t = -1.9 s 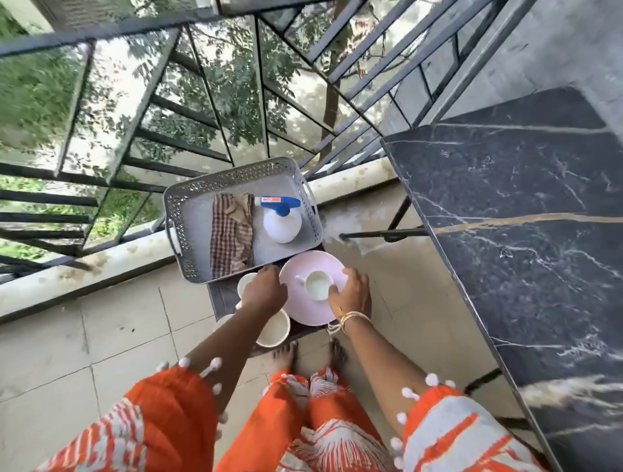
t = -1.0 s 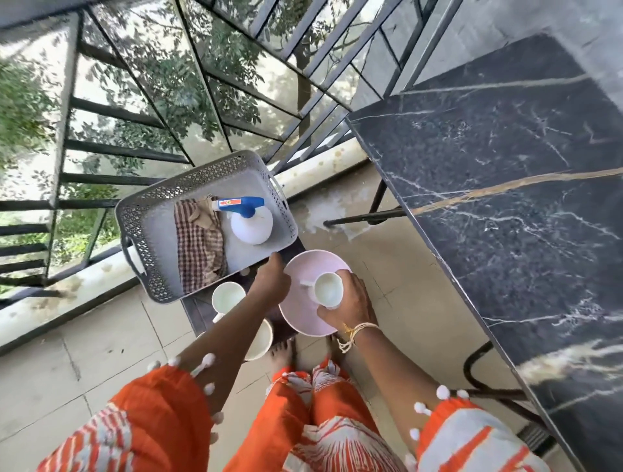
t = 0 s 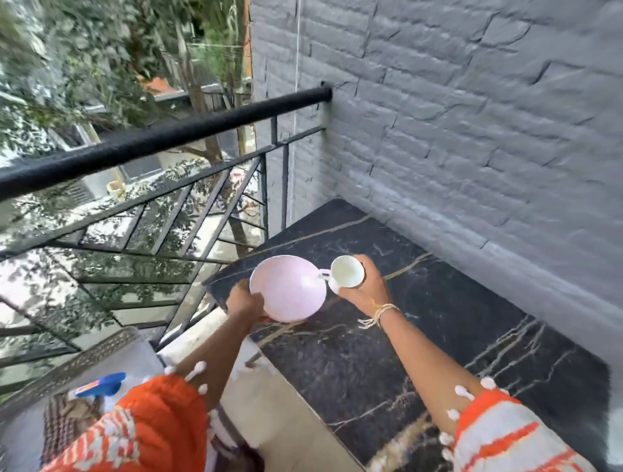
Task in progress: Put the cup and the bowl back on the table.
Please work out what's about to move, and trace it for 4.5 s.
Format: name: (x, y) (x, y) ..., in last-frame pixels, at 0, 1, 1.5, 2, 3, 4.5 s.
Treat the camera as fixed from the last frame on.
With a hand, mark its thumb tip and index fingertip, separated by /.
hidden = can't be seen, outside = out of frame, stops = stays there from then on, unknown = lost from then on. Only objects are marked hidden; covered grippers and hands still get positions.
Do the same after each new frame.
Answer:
pink bowl: (288, 289) (319, 217) (322, 229) (299, 285) (266, 290) (271, 291)
small white cup: (347, 273) (370, 224) stops
left hand: (256, 300)/(257, 285) (298, 225)/(294, 215) (300, 236)/(294, 228) (273, 296)/(267, 285) (248, 306)/(238, 303) outside
right hand: (334, 289)/(348, 263) (364, 229)/(370, 216) (366, 244)/(382, 239) (323, 300)/(325, 290) (287, 290)/(287, 303) outside

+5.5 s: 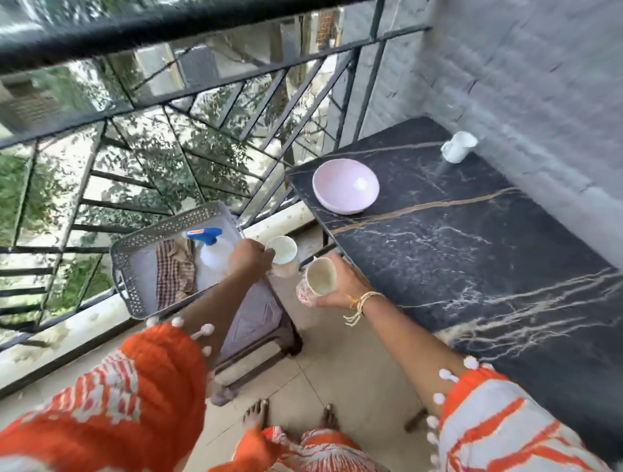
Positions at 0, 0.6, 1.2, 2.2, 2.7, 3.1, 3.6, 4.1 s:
small white cup: (282, 255) (389, 185) (400, 143) (423, 121) (433, 118) stops
red patterned mug: (318, 280) (425, 228) (438, 169) (441, 146) (438, 145) (413, 130) stops
left hand: (274, 251)/(273, 261) (379, 176)/(377, 185) (391, 139)/(389, 147) (419, 118)/(416, 124) (424, 117)/(416, 120) (403, 122)/(405, 123) (396, 129)/(398, 136) (399, 178)/(399, 173)
right hand: (318, 300)/(325, 260) (428, 243)/(429, 208) (440, 180)/(437, 153) (425, 149)/(451, 140) (422, 151)/(453, 141) (407, 132)/(428, 124) (412, 176)/(423, 160) (396, 235)/(398, 219)

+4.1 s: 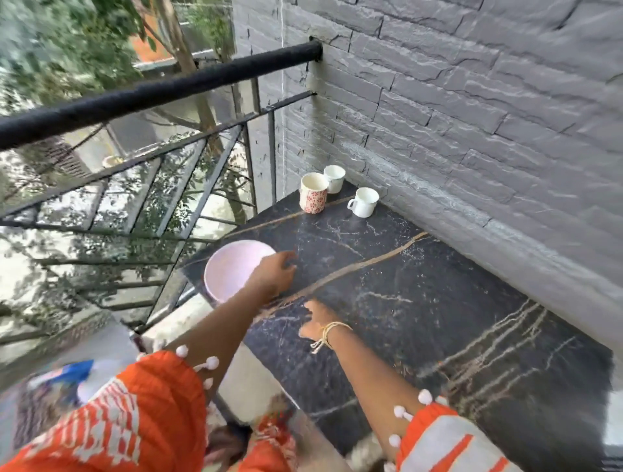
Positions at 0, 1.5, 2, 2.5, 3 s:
small white cup: hidden outside (177, 436) (300, 304) (332, 232)
left hand: (292, 268)/(293, 259) outside (161, 425)/(174, 416) (271, 296)/(279, 301) (302, 247)/(308, 239)
right hand: (303, 333)/(306, 308) outside outside/(183, 419) (283, 314)/(309, 292) (315, 231)/(332, 235)

